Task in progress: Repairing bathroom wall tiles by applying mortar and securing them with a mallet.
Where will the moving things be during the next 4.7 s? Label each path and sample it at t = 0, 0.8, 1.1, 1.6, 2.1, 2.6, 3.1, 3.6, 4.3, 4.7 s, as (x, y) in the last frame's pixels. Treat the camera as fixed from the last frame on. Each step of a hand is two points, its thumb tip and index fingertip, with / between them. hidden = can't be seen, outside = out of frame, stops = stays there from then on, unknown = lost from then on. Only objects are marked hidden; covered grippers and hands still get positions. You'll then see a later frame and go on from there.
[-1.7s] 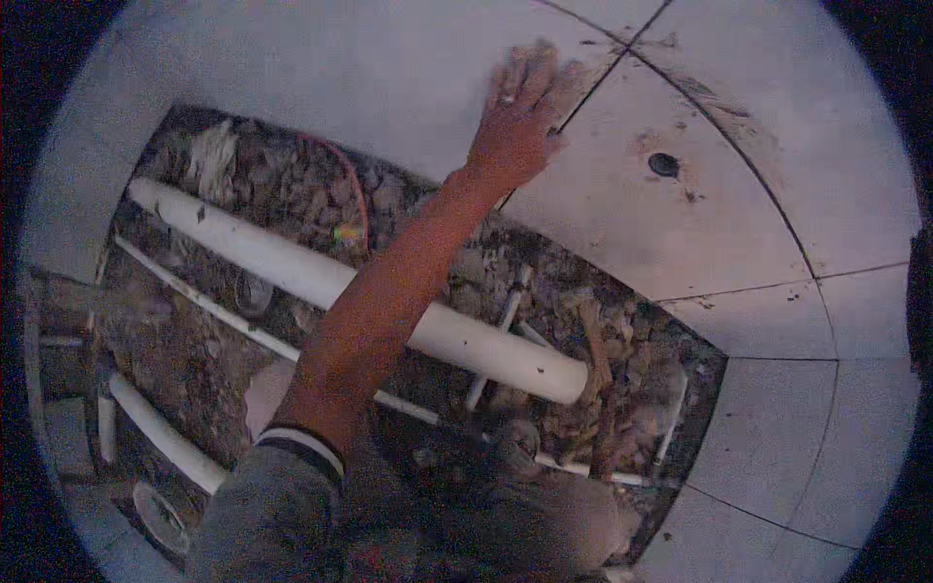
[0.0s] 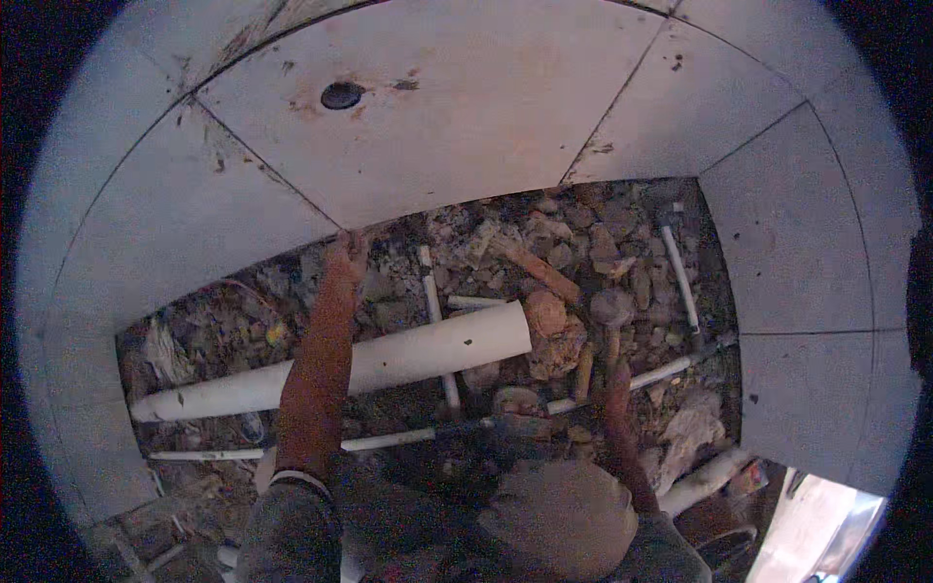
wooden-handled mallet: (612, 332) (611, 349) (610, 358) (610, 358) (601, 326) (596, 294) (520, 252) (522, 255) (517, 268) (527, 262)
left hand: (337, 244)/(350, 236) (345, 230)/(357, 222) (331, 242)/(342, 233) (328, 235)/(337, 228) (344, 220)/(354, 220) (357, 210)/(362, 210) (358, 211)/(371, 206) (361, 203)/(381, 203) (354, 208)/(375, 210) (365, 207)/(385, 206)
right hand: (591, 378)/(606, 359) (558, 205)/(556, 200) (543, 258)/(549, 242) (584, 282)/(598, 258) (591, 353)/(609, 336) (580, 333)/(604, 304) (517, 271)/(521, 246) (526, 274)/(534, 248) (520, 276)/(516, 253) (519, 270)/(522, 244)

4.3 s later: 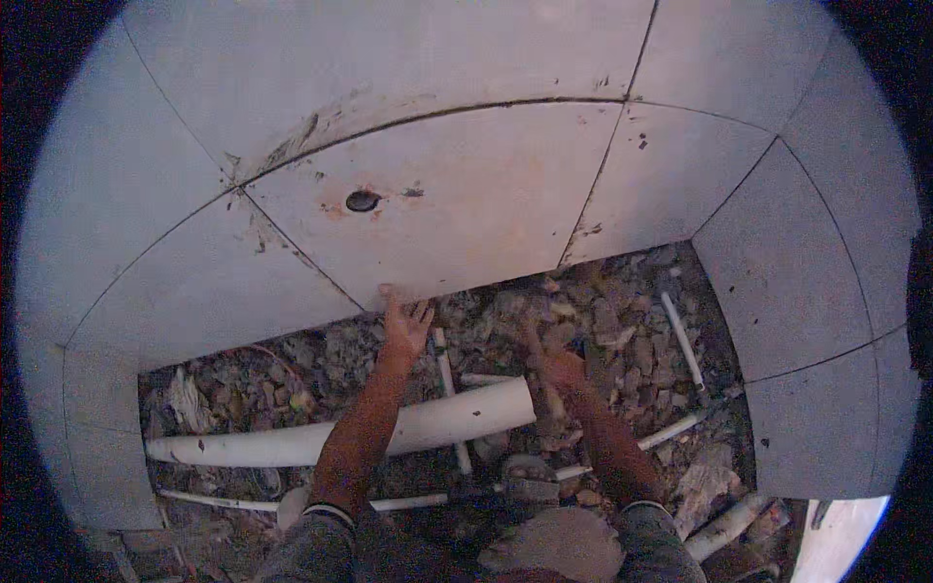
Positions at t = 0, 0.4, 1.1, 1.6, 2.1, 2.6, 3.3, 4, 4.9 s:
wooden-handled mallet: (535, 343) (546, 336) (547, 341) (534, 331) (543, 330) (538, 331) (542, 340) (623, 341) (623, 341)
steel trowel: hidden hidden hidden hidden hidden hidden hidden (609, 385) (396, 190)
left hand: (385, 287)/(404, 289) (394, 286)/(413, 285) (394, 287)/(415, 289) (393, 287)/(412, 287) (398, 287)/(416, 288) (392, 294)/(402, 290) (386, 290)/(409, 293) (409, 288)/(426, 287) (399, 211)/(422, 230)
right hand: (539, 350)/(535, 328) (539, 345)/(541, 320) (555, 378)/(547, 360) (537, 358)/(537, 338) (552, 355)/(549, 349) (538, 361)/(536, 340) (553, 350)/(561, 327) (611, 436)/(618, 414) (449, 290)/(456, 237)

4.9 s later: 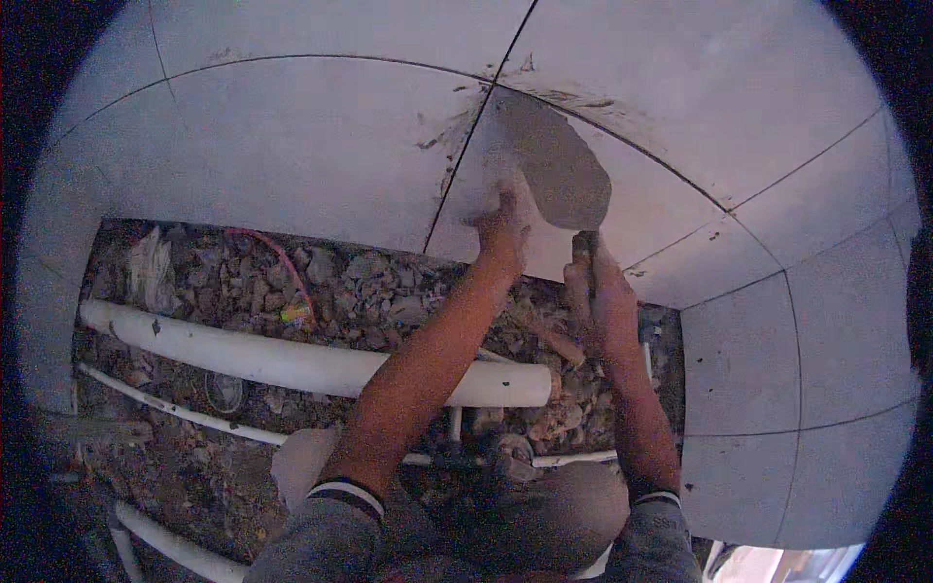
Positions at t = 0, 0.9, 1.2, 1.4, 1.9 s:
steel trowel: (561, 175) (683, 252) (607, 178) (680, 222) (652, 290)
left hand: (502, 182)/(494, 205) (493, 182)/(492, 199) (498, 181)/(503, 198) (492, 182)/(498, 198) (481, 200)/(473, 225)
right hand: (569, 271)/(588, 234) (692, 330)/(699, 315) (632, 274)/(646, 235) (680, 296)/(690, 276) (662, 374)/(679, 354)

